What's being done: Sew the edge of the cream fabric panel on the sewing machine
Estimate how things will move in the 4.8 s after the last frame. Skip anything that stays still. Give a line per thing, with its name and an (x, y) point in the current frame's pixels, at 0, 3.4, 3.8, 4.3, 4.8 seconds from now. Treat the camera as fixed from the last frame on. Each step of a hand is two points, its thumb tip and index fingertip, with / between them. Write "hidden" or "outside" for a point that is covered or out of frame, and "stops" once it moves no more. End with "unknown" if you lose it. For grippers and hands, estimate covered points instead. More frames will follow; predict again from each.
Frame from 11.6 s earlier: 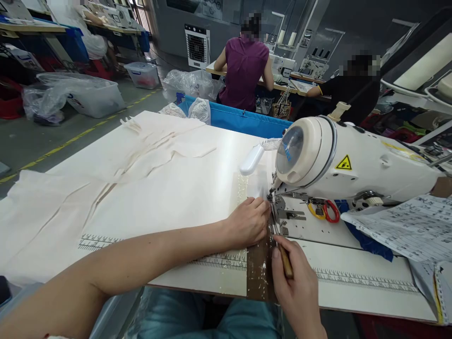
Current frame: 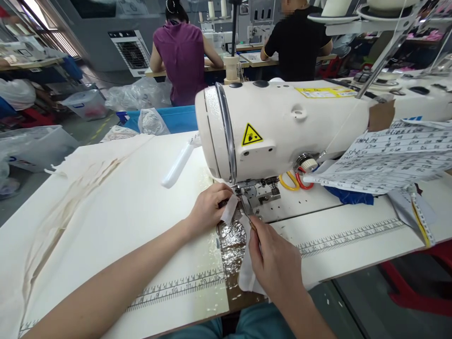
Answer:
wooden-handled awl: (252, 227) (279, 282) (271, 264) (262, 247) (260, 240)
cream fabric panel: (245, 245) (254, 280) (248, 272) (243, 260) (239, 251)
left hand: (236, 198)/(235, 202) (227, 208)/(241, 205) (228, 206)/(240, 202) (227, 208)/(239, 203) (229, 212)/(238, 202)
right hand: (255, 230)/(250, 216) (268, 288)/(262, 270) (264, 266)/(256, 253) (255, 250)/(249, 239) (254, 242)/(249, 232)

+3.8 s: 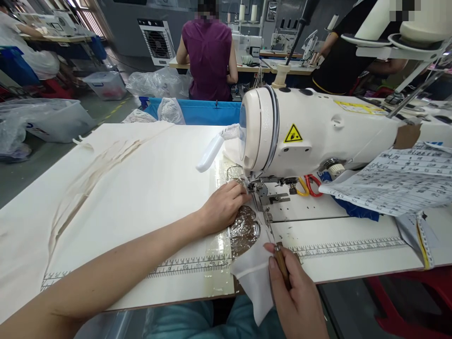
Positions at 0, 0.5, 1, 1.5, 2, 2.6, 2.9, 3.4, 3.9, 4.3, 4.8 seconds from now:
wooden-handled awl: (278, 256) (272, 240) (270, 234) (256, 238) (267, 226) (263, 220) (261, 219) hidden hidden hidden hidden
cream fabric panel: (256, 261) (252, 250) (248, 242) (239, 245) (248, 232) (247, 225) (246, 224) (245, 223) stops
left hand: (242, 198)/(253, 198) (241, 200)/(252, 198) (241, 204)/(250, 198) (247, 203)/(249, 202) (246, 193)/(248, 196) (248, 192)/(249, 197) (245, 193)/(248, 196) stops
right hand: (272, 257)/(264, 245) (266, 241)/(259, 232) (265, 235)/(259, 225) (252, 242)/(242, 224) (270, 232)/(268, 219) (268, 227)/(261, 215) stops

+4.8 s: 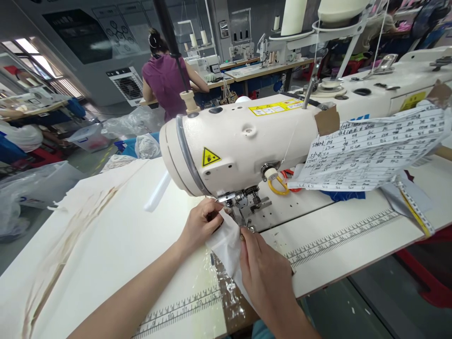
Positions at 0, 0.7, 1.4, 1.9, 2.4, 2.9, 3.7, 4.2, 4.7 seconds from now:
wooden-handled awl: hidden hidden hidden (244, 244) (254, 263) (265, 285) (254, 271) (248, 259) (242, 255)
cream fabric panel: (227, 242) (227, 243) (228, 244) (229, 252) (239, 271) (241, 275) (240, 273) (236, 257) (226, 248)
left hand: (221, 212)/(224, 214) (222, 213)/(227, 211) (221, 211)/(227, 212) (222, 219)/(232, 219) (225, 231)/(235, 220) (224, 235)/(234, 216) (232, 248)/(237, 222) (230, 241)/(235, 220) (221, 225)/(228, 212)
right hand: (249, 242)/(241, 231) (247, 242)/(239, 230) (248, 241)/(241, 230) (249, 253)/(245, 237) unknown

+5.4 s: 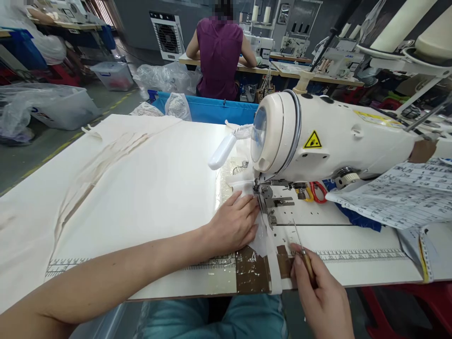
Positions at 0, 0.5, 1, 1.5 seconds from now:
wooden-handled awl: (306, 260) (308, 261) (310, 261) (302, 251)
cream fabric panel: (255, 217) (246, 198) (243, 188) (242, 181)
right hand: (297, 257)/(291, 246) (297, 257)/(293, 246) (298, 258)/(294, 246) (299, 254)/(300, 236)

